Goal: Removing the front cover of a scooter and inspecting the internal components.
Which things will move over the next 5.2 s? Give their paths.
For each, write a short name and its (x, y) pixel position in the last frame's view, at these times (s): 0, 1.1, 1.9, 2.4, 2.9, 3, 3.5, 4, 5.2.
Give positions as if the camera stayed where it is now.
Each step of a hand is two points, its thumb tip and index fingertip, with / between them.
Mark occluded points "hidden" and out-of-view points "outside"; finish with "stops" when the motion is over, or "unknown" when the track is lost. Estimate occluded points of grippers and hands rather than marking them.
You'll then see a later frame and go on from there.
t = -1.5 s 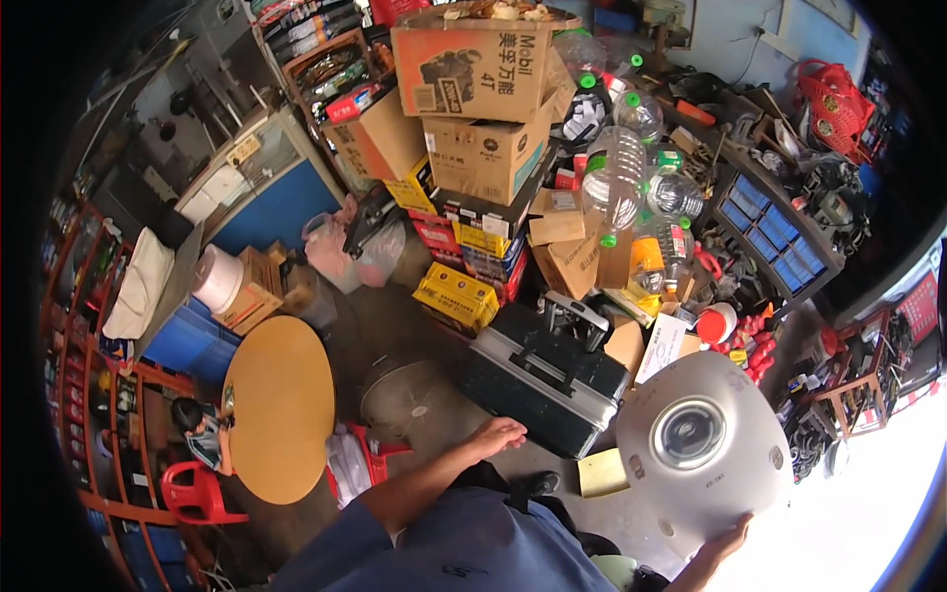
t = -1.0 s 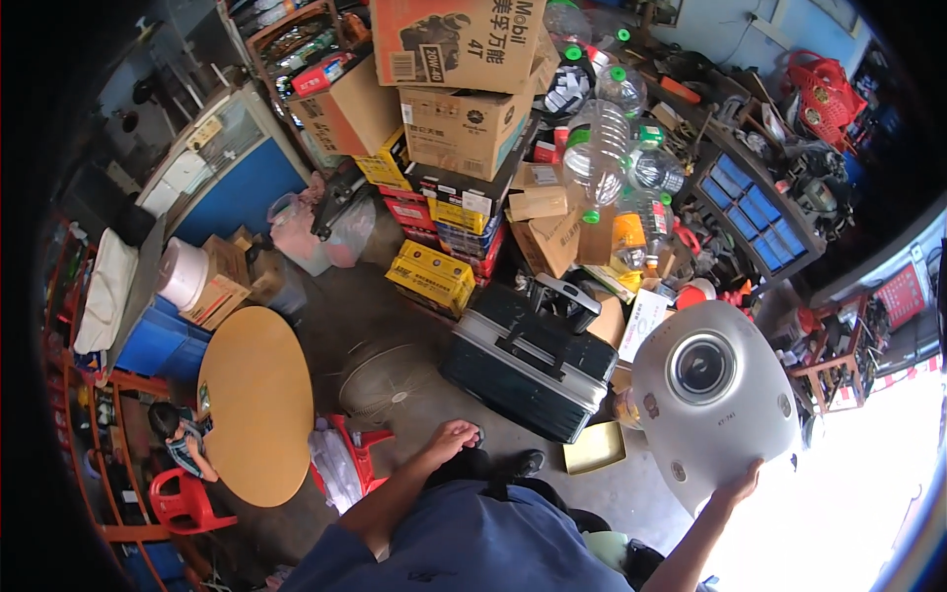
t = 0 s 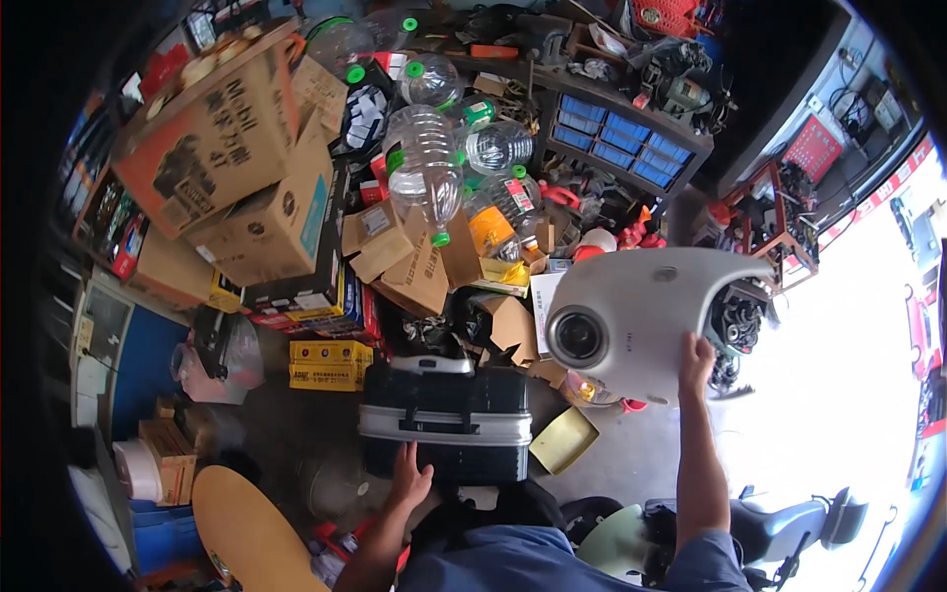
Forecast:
white scooter front cover with headlight: (639, 323) (516, 316) (517, 314) (537, 315) stops
left hand: (432, 465)/(414, 439) (446, 496)/(424, 463) (442, 494)/(423, 459) (424, 482)/(415, 448) (418, 462)/(420, 435) (418, 459)/(420, 434) (491, 505)/(494, 494) (607, 552)/(607, 542) (750, 565)/(753, 564)
right hand: (694, 333)/(689, 346) (543, 304)/(548, 312) (554, 331)/(566, 326) (549, 527)/(553, 521) (506, 583)/(513, 578) (505, 591)/(510, 586) outside outside outside

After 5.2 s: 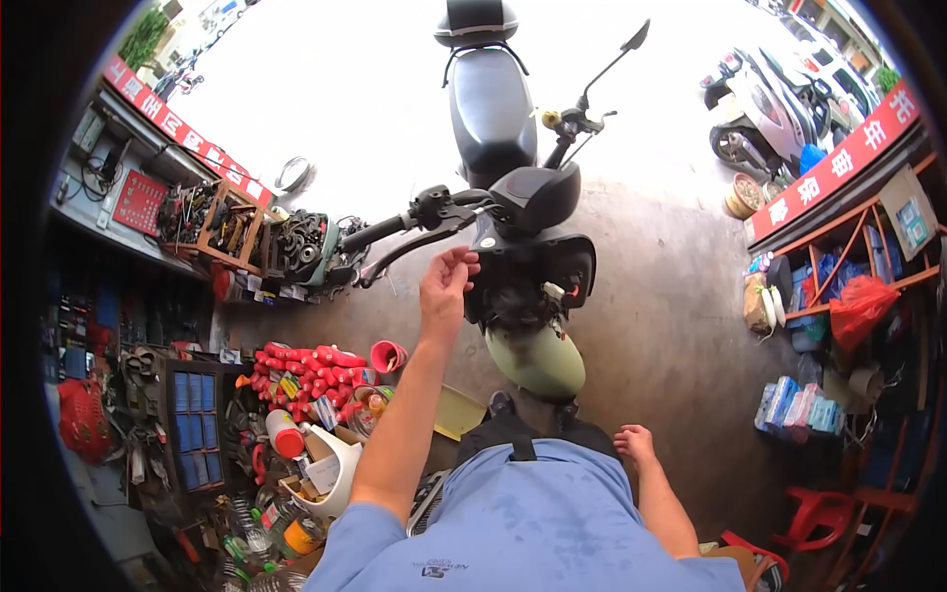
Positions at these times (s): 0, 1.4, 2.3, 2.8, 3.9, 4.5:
scooter with pale green fender: (521, 237) (511, 249) (523, 228) (519, 229) (535, 214) (542, 205)
left hand: (462, 264)/(465, 250) (366, 234)/(368, 226) (350, 235)/(369, 223) (380, 246)/(386, 226) (466, 244)/(466, 235) (508, 242)/(499, 227)
right hand: (625, 432)/(621, 427) (643, 428)/(637, 425) (609, 149)/(597, 153) (587, 130)/(584, 135) (600, 121)/(598, 123) (617, 119)/(613, 124)

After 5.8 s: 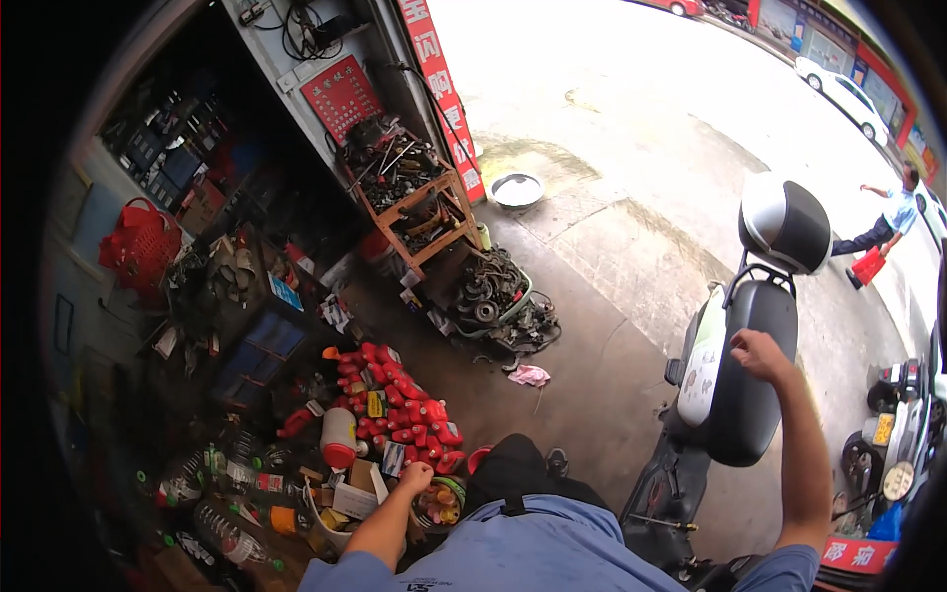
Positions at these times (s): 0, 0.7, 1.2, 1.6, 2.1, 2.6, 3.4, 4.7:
scooter with pale green fender: (703, 429) (703, 429) (703, 429) (703, 429) (703, 429) (703, 429) (727, 522) outside
metal T-handle socket wrench: hidden hidden hidden hidden hidden (375, 283) outside outside
left hand: (433, 472)/(434, 472) (442, 393)/(445, 393) (497, 402)/(499, 407) (579, 339)/(582, 340) (616, 349)/(621, 345) (587, 441)/(582, 441) (697, 525)/(697, 523) outside
right hand: (734, 352)/(734, 343) (455, 223)/(454, 223) (395, 172)/(388, 169) (397, 177)/(392, 179) (357, 147)/(354, 151) (372, 289)/(372, 291) outside outside

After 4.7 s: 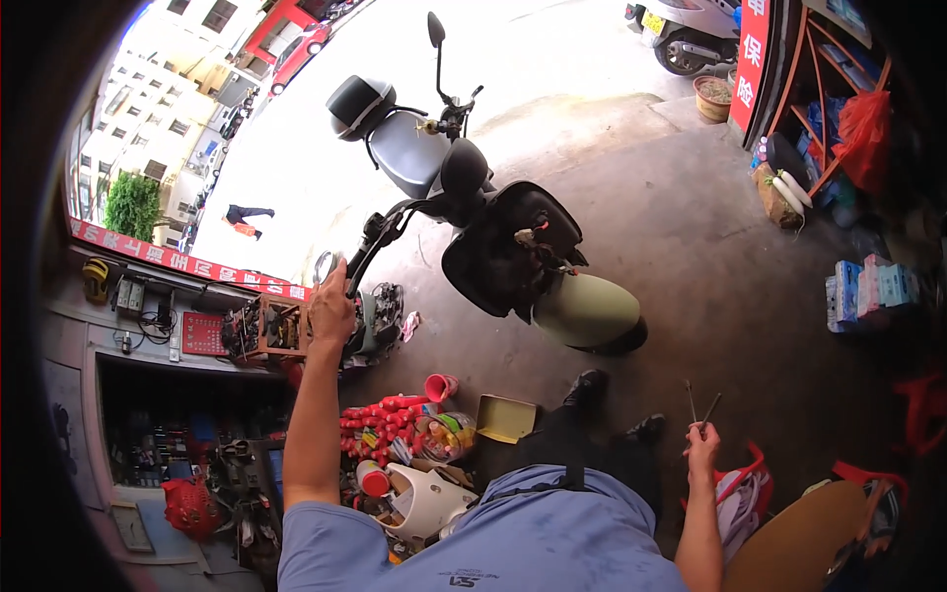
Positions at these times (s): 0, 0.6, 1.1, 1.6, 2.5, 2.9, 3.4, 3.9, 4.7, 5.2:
scooter with pale green fender: (488, 229) (480, 227) (497, 239) (556, 286) stops
metal T-handle socket wrench: (698, 417) (700, 422) (673, 410) (695, 415) (667, 400) (657, 389) (645, 384) (645, 383) (639, 373) (646, 375)
left hand: (340, 291)/(340, 266) (331, 279)/(333, 258) (342, 254)/(337, 237) (350, 284)/(330, 274) (646, 408)/(646, 404) (650, 378)/(649, 381) (638, 371)/(645, 375) (638, 372)/(645, 374) (652, 373)/(656, 375) (656, 373)/(659, 374)
right hand: (695, 428)/(692, 427) (701, 431)/(699, 429) (679, 415)/(679, 413) (711, 427)/(705, 426) (681, 419)/(676, 418) (678, 405)/(673, 405) (671, 403)/(667, 404) (669, 402)/(666, 405) (669, 400)/(666, 404) (679, 387)/(677, 383)

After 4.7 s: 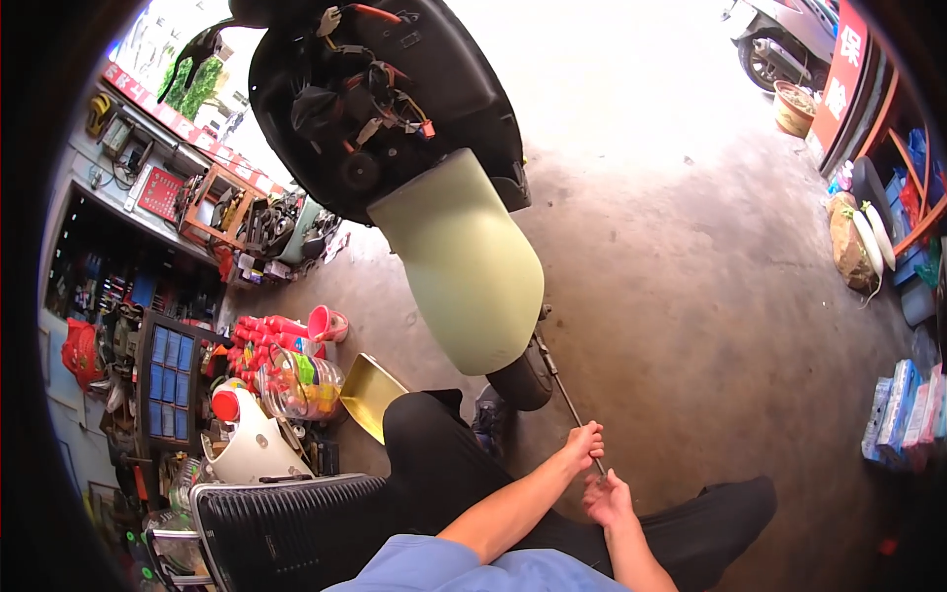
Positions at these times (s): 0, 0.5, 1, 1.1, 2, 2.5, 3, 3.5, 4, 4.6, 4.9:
right hand: (603, 476)/(595, 480) (629, 462)/(628, 454) (627, 466)/(617, 460) (598, 481)/(586, 481) (609, 477)/(595, 476) (631, 470)/(619, 468) (622, 477)/(610, 473) (617, 481)/(605, 477) (615, 482)/(603, 479) (634, 475)/(621, 471) (635, 478)/(619, 475)

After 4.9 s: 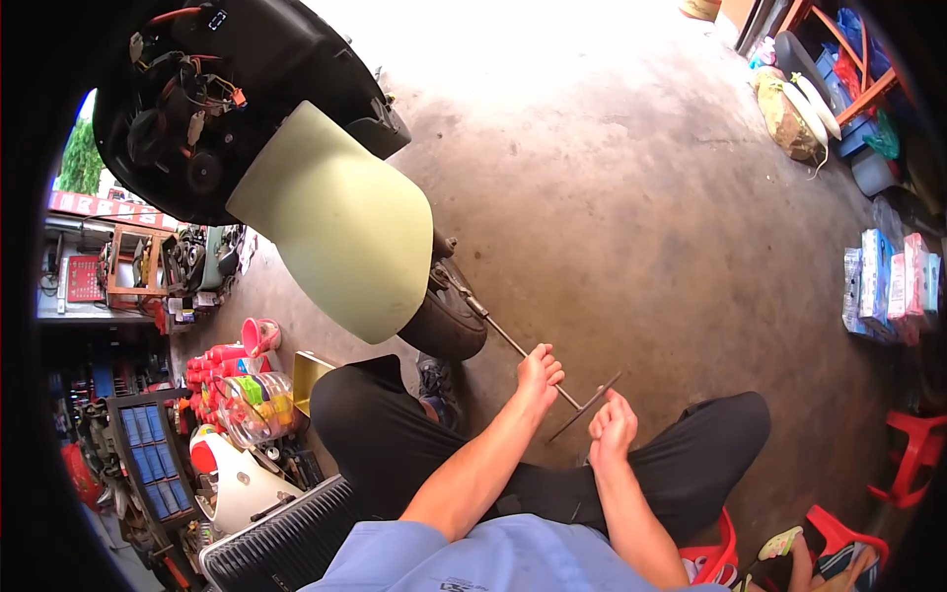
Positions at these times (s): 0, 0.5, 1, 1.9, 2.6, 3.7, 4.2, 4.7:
metal T-handle socket wrench: (530, 358) (533, 356) (536, 350) (549, 361) (543, 351) (541, 353) (538, 351) (548, 353)
right hand: (606, 404)/(588, 405) (620, 401)/(600, 398) (619, 395)/(597, 393) (625, 385)/(598, 392) (615, 391)/(595, 396) (621, 394)/(600, 394) (622, 396)/(600, 392) (623, 389)/(607, 389)

